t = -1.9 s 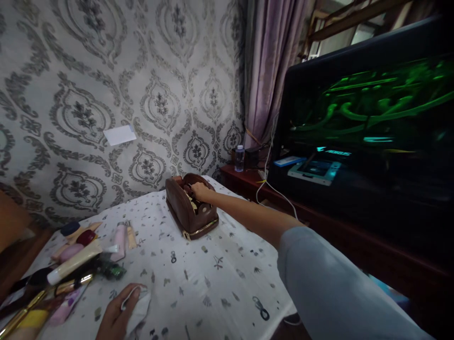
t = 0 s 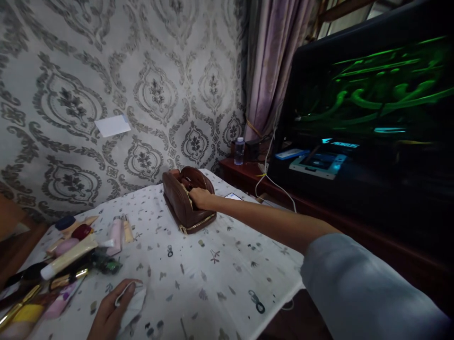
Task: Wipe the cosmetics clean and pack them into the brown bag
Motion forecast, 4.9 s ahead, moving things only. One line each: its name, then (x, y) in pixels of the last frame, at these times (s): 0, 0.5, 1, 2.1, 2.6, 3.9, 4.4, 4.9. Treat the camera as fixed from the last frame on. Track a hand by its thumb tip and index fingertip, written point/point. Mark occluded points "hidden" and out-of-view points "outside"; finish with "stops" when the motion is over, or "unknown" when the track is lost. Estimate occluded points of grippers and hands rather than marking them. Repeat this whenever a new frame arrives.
white wipe: (135, 302) (133, 307) (132, 305) (129, 302) (118, 292) hidden hidden hidden
beige foundation bottle with black cap: (10, 289) (10, 289) (10, 289) (10, 289) (10, 289) hidden outside (56, 282)
left hand: (135, 284)/(138, 284) (135, 286)/(140, 285) (135, 286)/(140, 288) (130, 284)/(137, 292) (113, 280)/(121, 280) (26, 265)/(21, 261) (22, 266)/(24, 263) unknown
right hand: (189, 203)/(189, 198) (195, 201)/(193, 200) (217, 211)/(208, 211) (149, 273)/(141, 255) (146, 275)/(143, 266) (143, 276)/(142, 277) stops

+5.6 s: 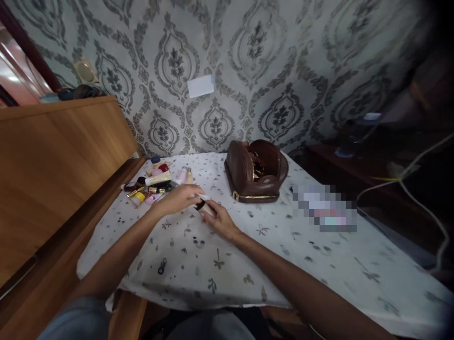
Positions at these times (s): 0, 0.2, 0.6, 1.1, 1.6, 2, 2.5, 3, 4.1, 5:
white wipe: (204, 197) (194, 200) (194, 209) (192, 202) (192, 210) (206, 198) (194, 212) (187, 209) (217, 205) (209, 199)
beige foundation bottle with black cap: (204, 207) (206, 205) (203, 204) (199, 199) (199, 200) (206, 202) (201, 206) (199, 206) (210, 190) (214, 197)
left hand: (199, 199)/(202, 197) (196, 189)/(201, 188) (205, 187)/(202, 197) (198, 187)/(202, 197) (197, 185)/(197, 199) (204, 194)/(209, 189) (200, 188)/(203, 198) (199, 185)/(203, 198) (213, 205)/(223, 198) (207, 198)/(205, 181)
right hand: (199, 212)/(199, 204) (200, 208)/(201, 206) (198, 212)/(200, 208) (200, 207)/(200, 208) (197, 214)/(200, 205) (203, 202)/(206, 205) (199, 213)/(201, 211) (202, 211)/(197, 211) (214, 196)/(216, 196) (215, 194)/(214, 195)

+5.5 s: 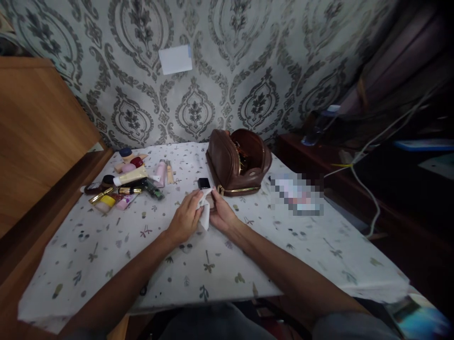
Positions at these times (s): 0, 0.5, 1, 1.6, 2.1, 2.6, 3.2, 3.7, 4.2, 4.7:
white wipe: (205, 210) (201, 213) (207, 219) (209, 223) (200, 208) (206, 225) (208, 219) (203, 212) (198, 201) (217, 235)
beige foundation bottle with black cap: (206, 193) (199, 193) (205, 191) (211, 190) (197, 191) (199, 193) (204, 191) (205, 197) (202, 194) (233, 179)
left hand: (201, 207)/(206, 192) (197, 205)/(207, 193) (202, 211)/(213, 199) (205, 215)/(216, 202) (192, 200)/(199, 187) (204, 216)/(211, 207) (200, 209)/(209, 198) (198, 203)/(201, 198) (192, 197)/(194, 192) (213, 220)/(218, 220)
right hand: (207, 185)/(204, 191) (200, 192)/(202, 193) (205, 187)/(201, 192) (215, 180)/(204, 186) (200, 194)/(198, 187) (206, 186)/(201, 184) (204, 187)/(203, 193) (205, 186)/(204, 193) (202, 189)/(199, 194) (229, 169)/(225, 166)

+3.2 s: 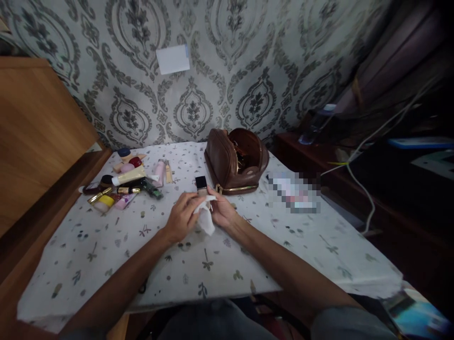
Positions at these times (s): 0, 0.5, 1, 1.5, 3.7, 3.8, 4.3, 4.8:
white wipe: (206, 217) (201, 211) (197, 199) (215, 233) hidden (213, 222) (202, 204) (187, 201)
beige foundation bottle with black cap: (202, 190) (203, 196) (200, 193) (230, 177) hidden hidden hidden hidden
left hand: (198, 207)/(207, 196) (197, 202)/(200, 196) (191, 195)/(192, 191) (211, 218)/(216, 218) unknown
right hand: (202, 186)/(201, 192) (203, 185)/(202, 192) (200, 187)/(198, 193) (226, 167)/(222, 164) (230, 187)/(240, 194) (218, 213)/(229, 218) (199, 215)/(199, 217) (189, 214)/(191, 216)

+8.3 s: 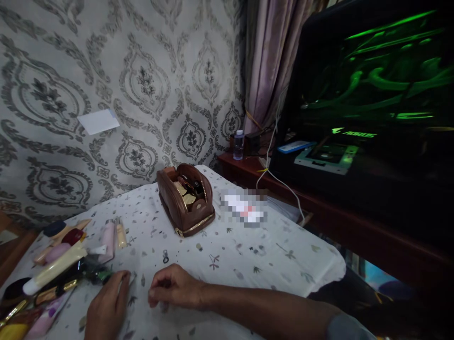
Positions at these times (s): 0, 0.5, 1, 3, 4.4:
white wipe: (128, 280) (121, 286) (113, 293) hidden (120, 283)
right hand: (143, 297)/(153, 300) (153, 272)/(157, 287) (144, 301)/(151, 304) (110, 280)/(103, 277) (136, 259)/(136, 261)

